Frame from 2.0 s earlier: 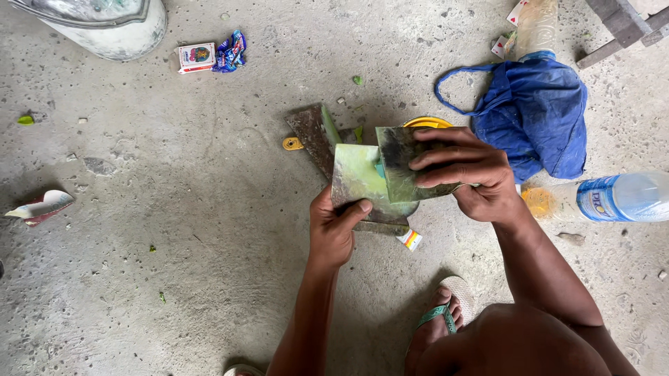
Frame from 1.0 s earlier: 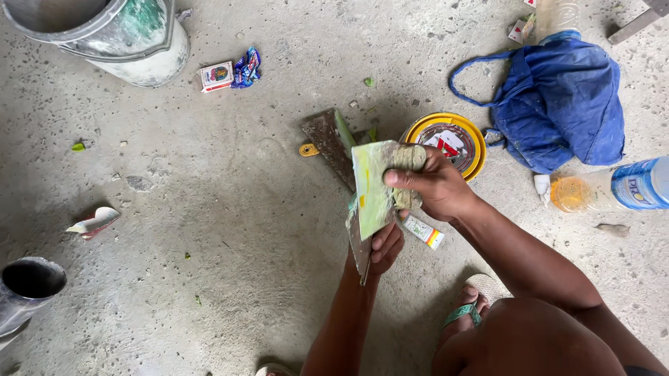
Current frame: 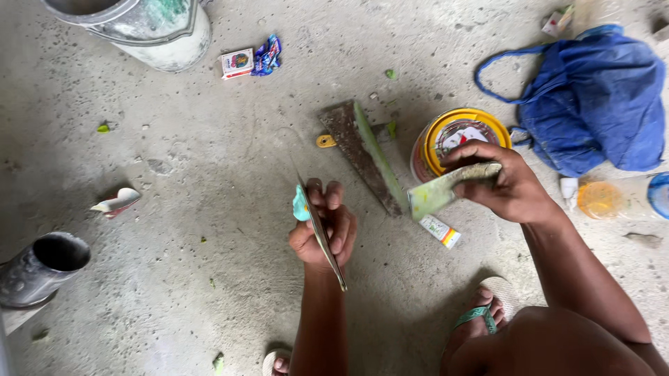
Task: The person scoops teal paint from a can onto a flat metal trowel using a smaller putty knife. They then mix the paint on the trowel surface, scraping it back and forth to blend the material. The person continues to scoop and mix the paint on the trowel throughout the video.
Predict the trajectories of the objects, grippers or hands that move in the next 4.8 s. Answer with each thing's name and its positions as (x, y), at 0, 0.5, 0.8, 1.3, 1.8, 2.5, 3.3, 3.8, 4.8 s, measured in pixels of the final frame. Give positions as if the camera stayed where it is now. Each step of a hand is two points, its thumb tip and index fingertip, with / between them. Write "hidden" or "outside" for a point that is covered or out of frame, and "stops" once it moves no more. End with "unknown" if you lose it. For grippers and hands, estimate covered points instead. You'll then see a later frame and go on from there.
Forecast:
wide metal trowel with rounded blade shoulders: (320, 231) (338, 267) (319, 250) (350, 175) (402, 184) (397, 189) (375, 161) (375, 161) (369, 166)
putty knife with crusted grip: (450, 188) (425, 266) (423, 258) (485, 149) (447, 158) (445, 138) (409, 167) (413, 169) (463, 146)
left hand: (312, 224)/(315, 205) (334, 252)/(338, 238) (318, 245)/(321, 229) (342, 192)/(324, 162) (399, 206)/(390, 171) (390, 202)/(386, 183) (370, 184)/(350, 156) (374, 187)/(361, 163) (371, 187)/(360, 167)
right hand: (457, 190)/(450, 165) (409, 270)/(354, 196) (409, 264)/(369, 233) (499, 158)/(504, 127) (441, 150)/(450, 145) (464, 147)/(444, 159) (417, 191)/(396, 172) (431, 188)/(406, 170) (479, 143)/(472, 143)

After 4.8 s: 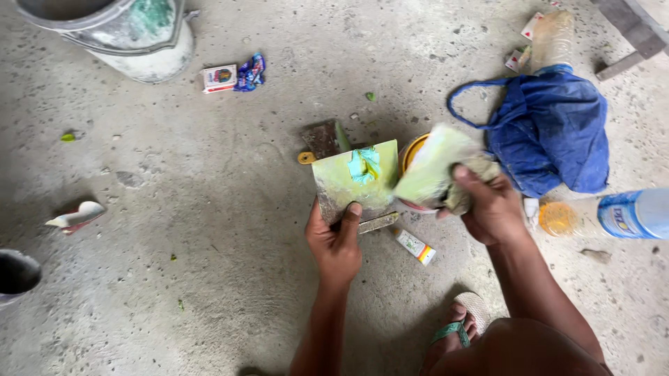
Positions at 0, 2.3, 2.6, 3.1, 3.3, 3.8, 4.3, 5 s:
wide metal trowel with rounded blade shoulders: (358, 185) (355, 194) (364, 188) (375, 191) (377, 191) (366, 188) (393, 209) (390, 197)
putty knife with crusted grip: (444, 169) (416, 191) (405, 196) (415, 193) (417, 189) (424, 183) (457, 165) (432, 179)
left hand: (360, 206)/(349, 186) (354, 215)/(340, 188) (366, 215)/(350, 188) (367, 217)/(348, 187) (372, 219)/(359, 190) (360, 216)/(355, 189) (381, 230)/(374, 204) (382, 225)/(371, 188)
right hand: (459, 166)/(452, 166) (426, 218)/(411, 187) (422, 221)/(396, 198) (420, 218)/(397, 194) (423, 214)/(401, 188) (438, 213)/(413, 195) (477, 174)/(447, 158) (431, 175)/(429, 177)

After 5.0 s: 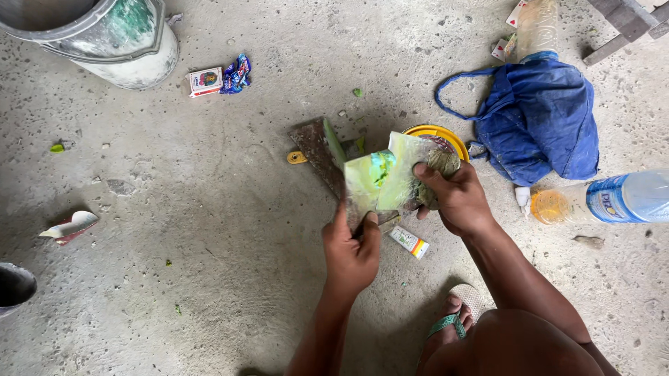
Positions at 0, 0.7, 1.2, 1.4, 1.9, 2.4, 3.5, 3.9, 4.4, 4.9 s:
wide metal trowel with rounded blade shoulders: (373, 190) (377, 210) (356, 182) (355, 182) (358, 183) (360, 181) (356, 210) (357, 266) (357, 316) outside
putty knife with crusted grip: (416, 170) (422, 167) (397, 173) (398, 179) (395, 176) (388, 174) (404, 175) (419, 247) (359, 270) (338, 352)
left hand: (367, 219)/(354, 183) (369, 226)/(365, 204) (359, 204)/(348, 180) (356, 206)/(336, 180) (354, 210)/(335, 183) (352, 211)/(334, 183) (362, 239)/(339, 204) (359, 290)/(354, 281) (359, 336)/(340, 329) outside
right hand: (415, 166)/(414, 169) (450, 179)/(418, 184) (413, 194)/(384, 176) (412, 201)/(381, 184) (414, 200)/(382, 180) (406, 197)/(380, 181) (417, 209)/(409, 176) (468, 286)/(422, 252) (375, 262)/(359, 268) (362, 338)/(324, 369)

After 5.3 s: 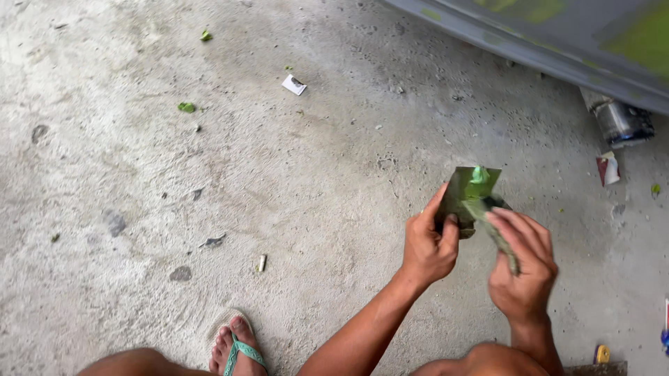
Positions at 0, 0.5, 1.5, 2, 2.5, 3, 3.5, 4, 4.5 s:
wide metal trowel with rounded blade shoulders: (466, 198) (453, 180) (367, 196) (383, 188) (390, 198) (375, 182) (385, 177) (383, 174) (416, 197)
putty knife with crusted grip: (491, 225) (500, 195) (416, 146) (416, 164) (428, 165) (402, 174) (411, 170) (417, 175) (458, 151)
left hand: (453, 219)/(453, 182) (442, 207)/(438, 168) (359, 218)/(347, 206) (385, 215)/(369, 179) (386, 218)/(379, 203) (379, 199)/(361, 176) (388, 199)/(370, 170) (387, 194)/(370, 167) (406, 210)/(396, 196)
right hand: (509, 242)/(491, 211) (506, 211)/(487, 190) (423, 143)/(415, 143) (416, 163)/(416, 158) (447, 185)/(429, 176) (424, 190)/(396, 174) (433, 183)/(407, 168) (437, 188)/(411, 175) (462, 152)/(453, 155)

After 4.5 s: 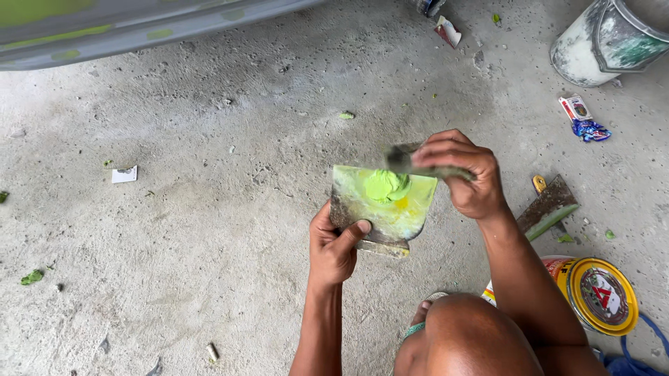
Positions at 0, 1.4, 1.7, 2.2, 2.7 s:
wide metal trowel with rounded blade shoulders: (380, 207) (348, 187) (346, 183) (352, 183) (358, 186)
putty knife with crusted grip: (426, 162) (425, 168) (383, 188) (390, 181) (391, 175)
left hand: (368, 220)/(360, 205) (349, 207)/(342, 196) (350, 202)/(336, 175) (352, 203)/(336, 174) (356, 204)/(340, 174)
right hand: (431, 163)/(420, 166) (436, 171)/(416, 154) (405, 197)/(372, 181) (403, 196)/(372, 178) (411, 193)/(383, 174)

